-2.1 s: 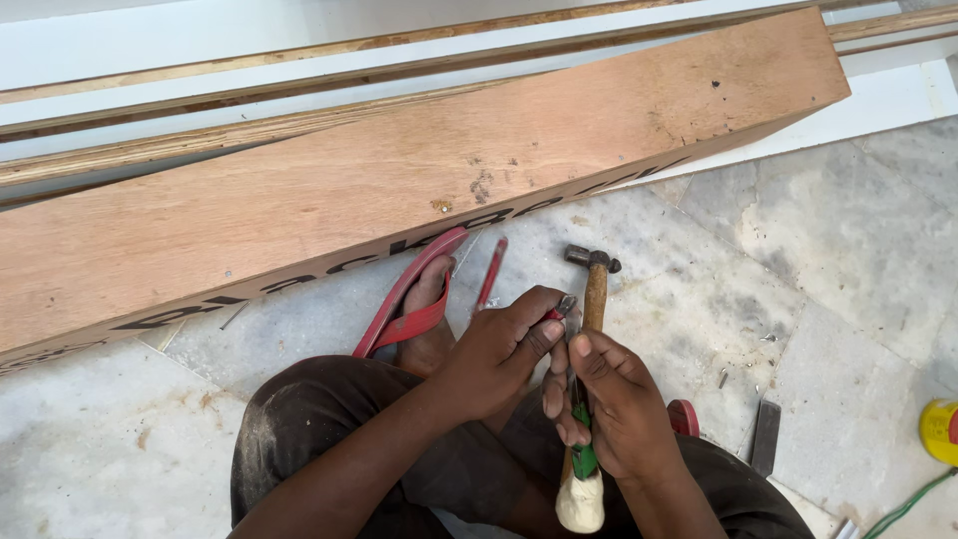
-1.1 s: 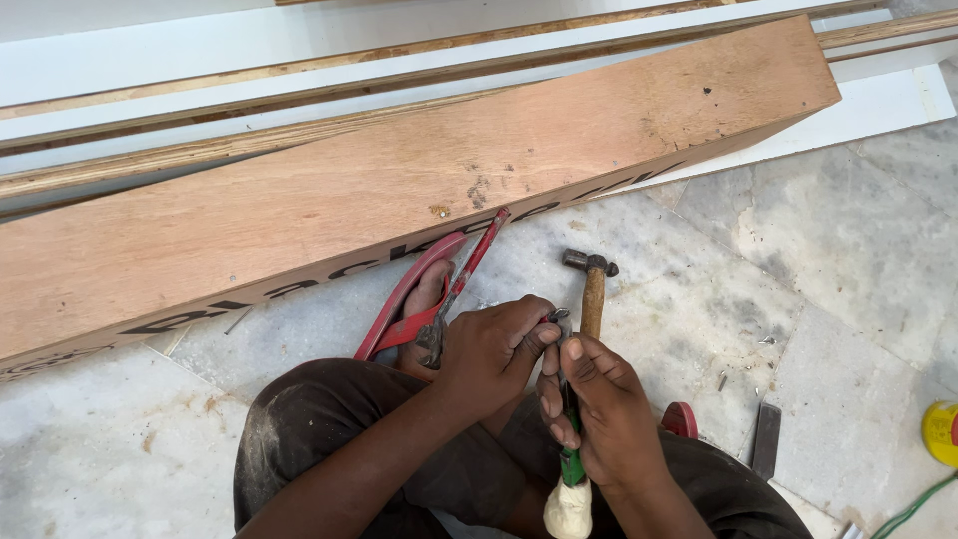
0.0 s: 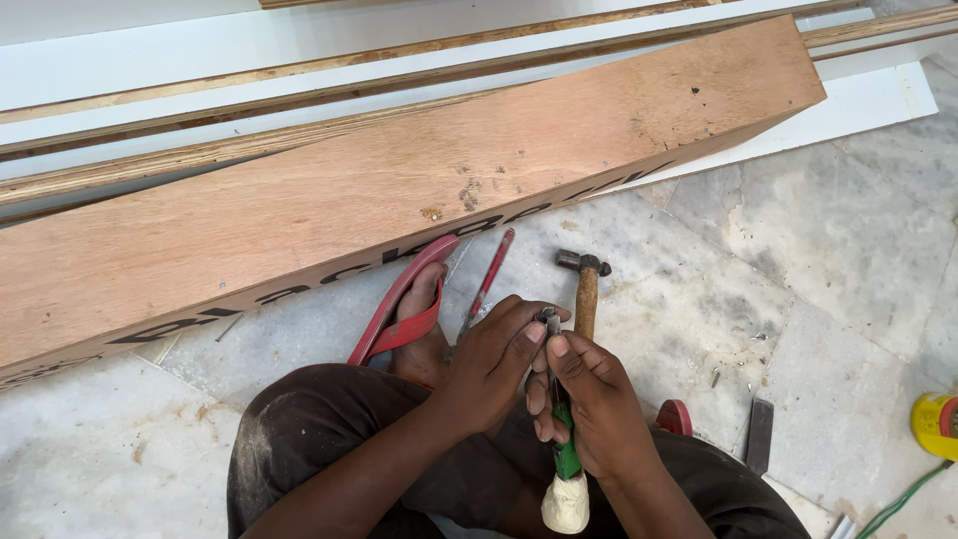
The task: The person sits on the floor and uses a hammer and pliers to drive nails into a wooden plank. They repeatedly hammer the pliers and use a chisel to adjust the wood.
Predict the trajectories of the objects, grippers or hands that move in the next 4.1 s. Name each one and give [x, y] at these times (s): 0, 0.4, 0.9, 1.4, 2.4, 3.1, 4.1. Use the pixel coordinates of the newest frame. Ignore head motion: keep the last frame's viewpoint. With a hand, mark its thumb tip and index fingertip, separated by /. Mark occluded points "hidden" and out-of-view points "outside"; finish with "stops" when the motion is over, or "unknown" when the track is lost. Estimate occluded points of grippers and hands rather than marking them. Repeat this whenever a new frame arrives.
red-handled pincer pliers: [477, 302] [469, 298] [469, 294] [474, 301] [525, 382] [476, 451] [478, 459]
green chisel with white-wrapped end: [561, 424] [563, 420] [561, 417] [557, 418] [591, 391] [581, 394] [527, 318]
left hand: [536, 324]/[558, 312] [536, 324]/[559, 303] [539, 323]/[563, 302] [536, 319]/[543, 324] [522, 300]/[527, 299] [509, 285]/[541, 290] [511, 301]/[537, 305]
right hand: [561, 335]/[537, 366] [559, 333]/[538, 367] [561, 332]/[538, 363] [557, 333]/[535, 362] [579, 333]/[564, 330] [553, 329]/[550, 334] [517, 321]/[520, 322]

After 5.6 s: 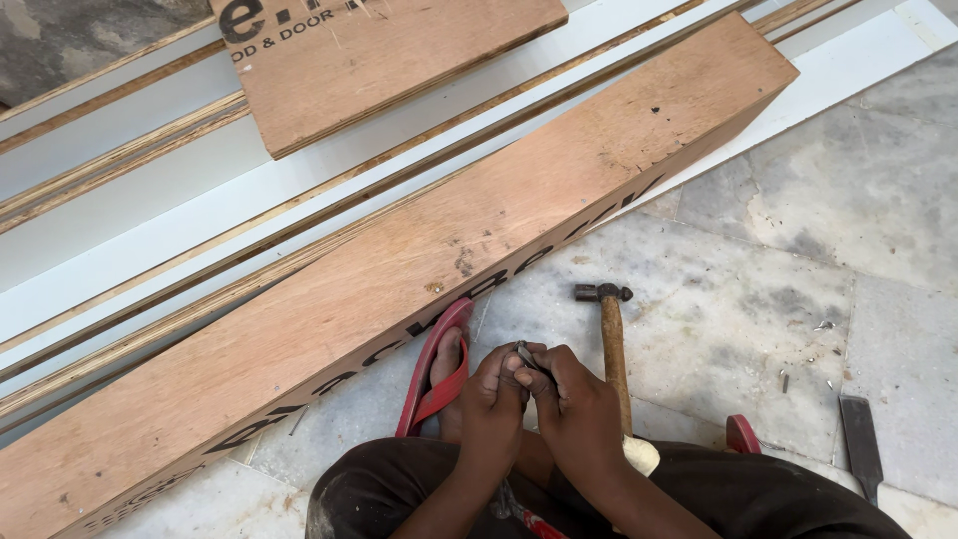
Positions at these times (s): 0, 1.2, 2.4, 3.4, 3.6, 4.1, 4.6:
green chisel with white-wrapped end: [587, 412] [563, 441] [575, 419] [576, 423] [574, 423] [576, 415] [589, 388]
left hand: [515, 361]/[537, 352] [506, 357]/[517, 362] [505, 355]/[508, 370] [505, 357]/[504, 370] [504, 356]/[504, 371] [505, 356]/[507, 372] [523, 360]/[526, 374]
right hand: [524, 368]/[537, 362] [527, 387]/[534, 385] [524, 381]/[536, 371] [523, 382]/[536, 379] [521, 382]/[534, 376] [524, 378]/[536, 366] [548, 366]/[547, 340]

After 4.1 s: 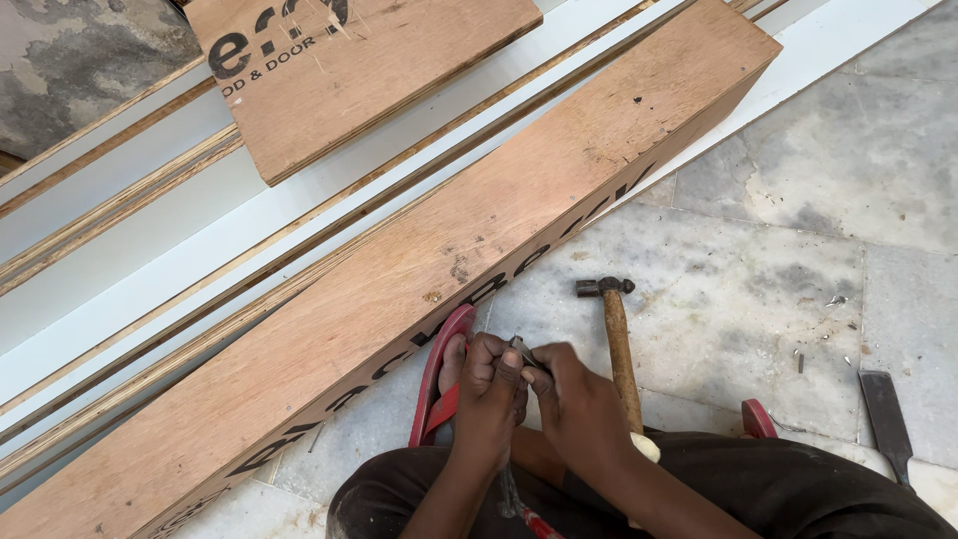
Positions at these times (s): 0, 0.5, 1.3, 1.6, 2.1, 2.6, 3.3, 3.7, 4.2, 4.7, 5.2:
red-handled pincer pliers: [515, 502] [512, 506] [497, 513] [472, 517] [482, 506] [497, 503] [550, 466] [570, 413] [504, 364] [468, 278] [404, 261]
green chisel with white-wrapped end: [584, 404] [595, 377] [599, 350] [617, 396] [622, 380] [635, 386] [707, 272] [712, 337] stops
left hand: [510, 351]/[513, 366] [526, 353]/[532, 366] [549, 366]/[554, 376] [550, 370]/[558, 386] [544, 369]/[554, 382] [536, 365]/[553, 349] [502, 324]/[519, 318] [462, 312]/[483, 310] [439, 317]/[457, 308] [452, 311]/[436, 261] [480, 246]/[490, 236]
right hand: [529, 371]/[540, 358] [551, 357]/[549, 332] [570, 359]/[570, 359] [575, 355]/[579, 362] [597, 304]/[603, 329] [589, 322]/[591, 327] [692, 287]/[708, 271] [660, 310]/[628, 304] [514, 417]/[512, 384] [497, 289]/[496, 270] [427, 254]/[414, 236]

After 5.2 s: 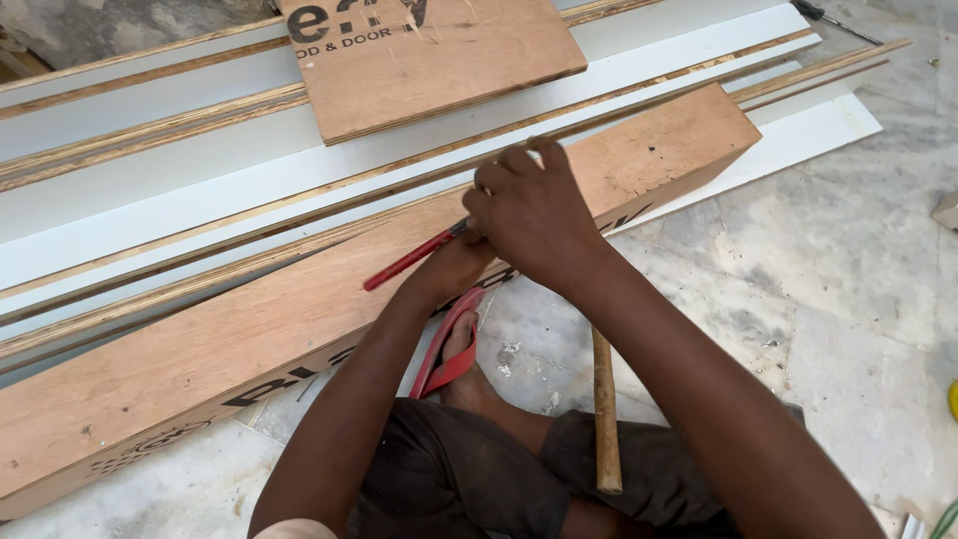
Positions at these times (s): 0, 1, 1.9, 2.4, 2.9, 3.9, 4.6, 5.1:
red-handled pincer pliers: [446, 237] [483, 219] [485, 241] [497, 240] stops
wooden-handled ball-peen hammer: [603, 382] [607, 381] [633, 281] [672, 285] [707, 249] [789, 199] [800, 161] [747, 183]
left hand: [503, 243]/[506, 240] [538, 221]/[536, 238] [546, 242]/[528, 255] [544, 242]/[526, 251] [544, 247]/[537, 240] [536, 228]/[527, 231] stops
right hand: [487, 224]/[483, 207] [592, 370]/[588, 373] [641, 369]/[656, 331] [683, 370]/[697, 359] [714, 349]/[717, 332] [749, 267]/[752, 257] [755, 225]/[754, 225] [737, 226]/[733, 233]

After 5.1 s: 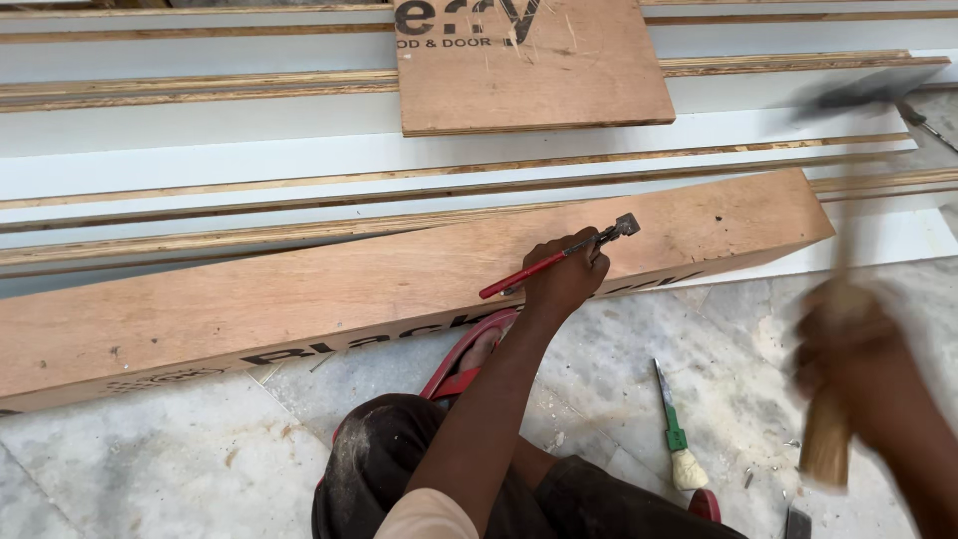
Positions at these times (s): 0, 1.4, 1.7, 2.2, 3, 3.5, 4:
wooden-handled ball-peen hammer: [846, 262] [807, 266] [757, 297] [858, 268] [783, 289] [835, 263] [738, 263]
right hand: [817, 302]/[808, 308] [798, 317]/[798, 311] [762, 358]/[763, 344] [817, 322]/[824, 319] [761, 333]/[759, 328] [791, 342]/[823, 338] [739, 338]/[770, 327]

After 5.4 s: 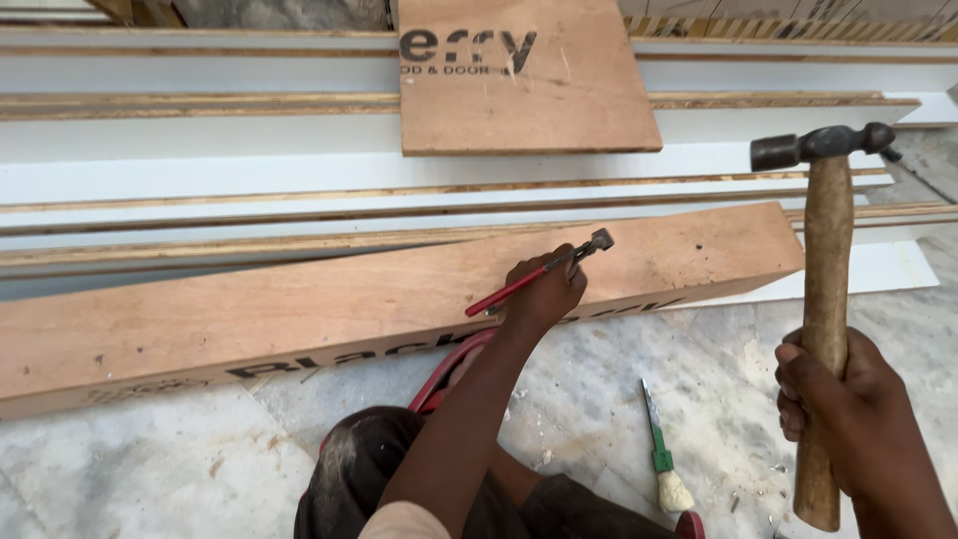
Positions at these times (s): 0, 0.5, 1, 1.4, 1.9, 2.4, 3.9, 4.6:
red-handled pincer pliers: [543, 271] [554, 271] [553, 257] [557, 268] [555, 270] [557, 267] [573, 358] [615, 377]
wooden-handled ball-peen hammer: [825, 307] [827, 284] [723, 312] [714, 319] [775, 324] [800, 305] [694, 446] [756, 450]
left hand: [575, 268]/[565, 268] [585, 272]/[575, 266] [591, 260]/[581, 252] [588, 268]/[578, 266] [585, 271]/[575, 265] [585, 266]/[574, 264] [594, 420]/[577, 401] [589, 338]/[603, 377]
right hand: [783, 359]/[786, 359] [781, 311]/[785, 321] [719, 358]/[722, 359] [746, 350]/[749, 355] [751, 340]/[754, 344] [762, 329]/[760, 330] [688, 437]/[680, 443] [621, 417]/[614, 409]

